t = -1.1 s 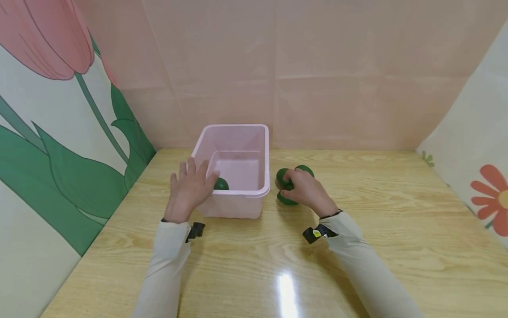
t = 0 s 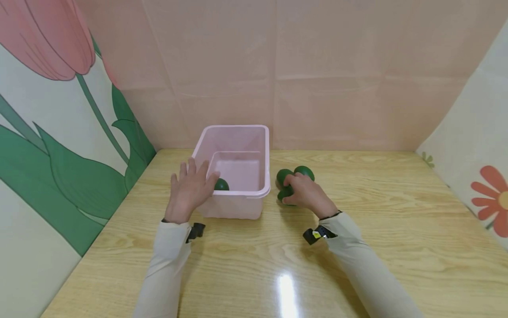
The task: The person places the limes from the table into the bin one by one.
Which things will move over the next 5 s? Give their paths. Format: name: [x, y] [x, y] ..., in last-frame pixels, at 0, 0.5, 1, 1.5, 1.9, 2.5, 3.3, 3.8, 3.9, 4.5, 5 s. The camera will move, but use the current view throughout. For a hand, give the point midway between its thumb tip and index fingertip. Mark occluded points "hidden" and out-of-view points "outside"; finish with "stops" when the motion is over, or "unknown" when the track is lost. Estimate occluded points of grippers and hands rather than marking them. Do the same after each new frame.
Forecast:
green lime: [286, 194] [286, 194] [286, 196] [284, 196] [285, 194] [287, 189] [287, 186] [287, 185] [287, 184] [287, 182] [288, 180]

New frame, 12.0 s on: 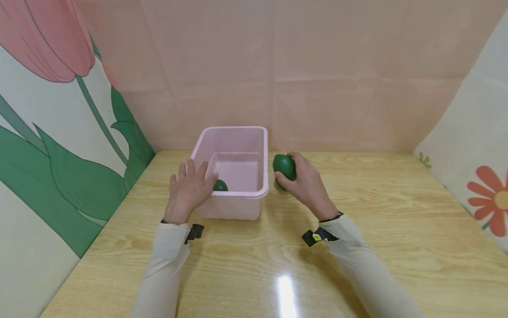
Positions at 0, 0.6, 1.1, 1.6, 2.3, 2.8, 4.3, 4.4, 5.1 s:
green lime: [284, 166] [282, 166] [280, 166] [278, 164] [276, 163] [271, 161] hidden hidden hidden
right hand: [292, 164] [289, 164] [287, 162] [286, 162] stops

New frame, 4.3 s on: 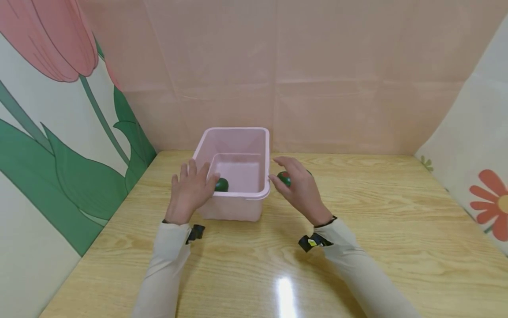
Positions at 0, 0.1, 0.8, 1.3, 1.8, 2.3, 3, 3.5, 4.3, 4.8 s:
right hand: [282, 169] [282, 169] [285, 167] [289, 164] [292, 163] stops

